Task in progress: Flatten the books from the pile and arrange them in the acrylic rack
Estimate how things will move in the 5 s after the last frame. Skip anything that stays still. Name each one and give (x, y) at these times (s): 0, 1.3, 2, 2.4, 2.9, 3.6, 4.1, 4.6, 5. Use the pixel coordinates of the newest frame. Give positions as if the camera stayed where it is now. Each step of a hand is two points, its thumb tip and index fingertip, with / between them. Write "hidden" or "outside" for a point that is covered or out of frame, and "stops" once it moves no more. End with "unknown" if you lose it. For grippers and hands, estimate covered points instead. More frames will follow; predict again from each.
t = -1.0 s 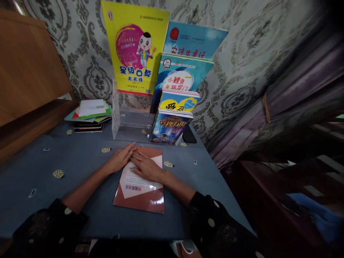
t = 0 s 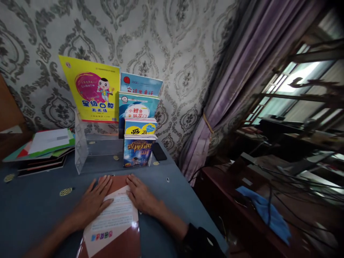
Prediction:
left hand: (111, 199)/(114, 180) (129, 249)/(137, 204) outside/(153, 241) (99, 195)/(102, 185) (109, 190)/(112, 181) (132, 186)/(136, 178) (131, 186)/(137, 179) (131, 189)/(139, 184) (130, 194)/(139, 189)
right hand: (127, 192)/(125, 179) (130, 188)/(125, 179) (127, 192)/(124, 179) (133, 192)/(129, 188) (134, 197)/(128, 193) (133, 198)/(130, 194) (133, 195)/(130, 192) (140, 180)/(135, 173) (138, 181)/(132, 175)

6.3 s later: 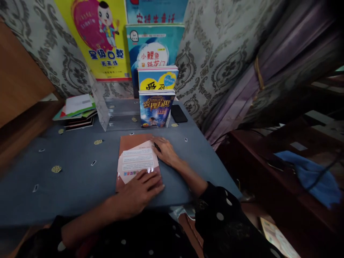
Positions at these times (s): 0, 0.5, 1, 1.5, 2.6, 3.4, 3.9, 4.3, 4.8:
orange-brown and white picture puzzle book: (138, 161) (136, 161) (135, 162) (133, 160) (142, 181) (142, 182) (137, 157) (134, 156) (133, 156)
left hand: (153, 195)/(165, 187) (155, 197)/(163, 186) (133, 202)/(143, 189) (115, 197)/(125, 189) (125, 206)/(133, 193) (107, 176)/(114, 157) (113, 133)/(131, 134) (120, 134)/(123, 135) (126, 146)/(124, 136)
right hand: (153, 147)/(149, 140) (156, 163)/(150, 154) (158, 179)/(150, 161) (127, 184)/(114, 177) (133, 158)/(130, 145) (165, 189)/(157, 173) (151, 145)/(145, 145) (148, 141)/(144, 140) (148, 145)/(143, 139)

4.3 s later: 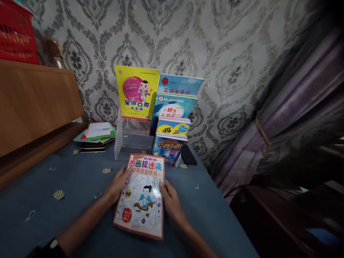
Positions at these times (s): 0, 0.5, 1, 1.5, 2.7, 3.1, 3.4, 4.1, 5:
left hand: (133, 168)/(133, 167) (133, 180)/(132, 168) (143, 175)/(142, 165) (153, 174)/(158, 169) (150, 186)/(157, 184) (147, 182)/(153, 177) (134, 172)/(135, 166) (144, 172)/(145, 166) (158, 176)/(158, 170)
right hand: (159, 182)/(154, 178) (156, 184)/(151, 176) (156, 183)/(151, 175) (158, 183)/(151, 172) (164, 182)/(155, 176) (159, 182)/(152, 174) (149, 182)/(147, 173) (148, 180)/(148, 171) (150, 187)/(150, 175)

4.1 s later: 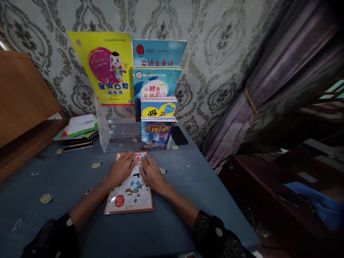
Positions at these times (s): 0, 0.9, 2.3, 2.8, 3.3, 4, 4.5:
left hand: (135, 161)/(136, 154) (149, 162)/(150, 156) (143, 245)/(144, 208) (119, 232)/(118, 206) (126, 183)/(126, 170) (125, 168)/(125, 159) (118, 163)/(117, 161)
right hand: (140, 168)/(140, 158) (143, 174)/(142, 162) (157, 235)/(144, 220) (151, 226)/(138, 212) (130, 185)/(129, 172) (135, 173)/(139, 161) (135, 179)/(139, 167)

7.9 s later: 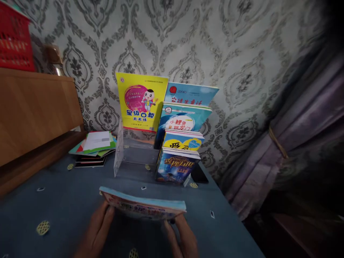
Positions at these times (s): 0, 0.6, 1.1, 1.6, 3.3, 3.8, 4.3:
orange-brown and white picture puzzle book: (142, 208) (139, 204) (134, 203) (137, 118) (138, 123) stops
left hand: (109, 208)/(112, 196) (111, 204)/(115, 187) (114, 198)/(121, 181) (114, 121)/(118, 110) (124, 118)/(123, 119) (124, 118)/(123, 120) (126, 102)/(127, 105)
right hand: (166, 223)/(161, 209) (163, 212)/(157, 206) (155, 194)/(153, 194) (162, 127)/(159, 126) (154, 136)/(146, 130) (152, 139)/(146, 129) (148, 137)/(144, 125)

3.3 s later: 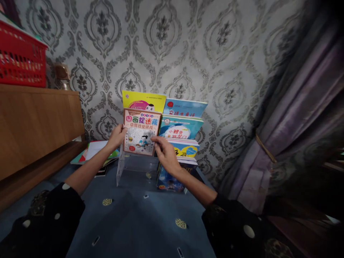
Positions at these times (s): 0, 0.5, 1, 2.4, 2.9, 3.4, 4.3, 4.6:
left hand: (127, 129)/(127, 130) (127, 129)/(126, 131) (130, 115)/(130, 117) (132, 117)/(131, 117) unknown
right hand: (157, 145)/(149, 140) (154, 148)/(148, 139) (151, 146)/(147, 135) (198, 114)/(198, 109) (195, 117)/(198, 111) (199, 119)/(205, 112) (162, 144)/(157, 136) (156, 150)/(151, 142)

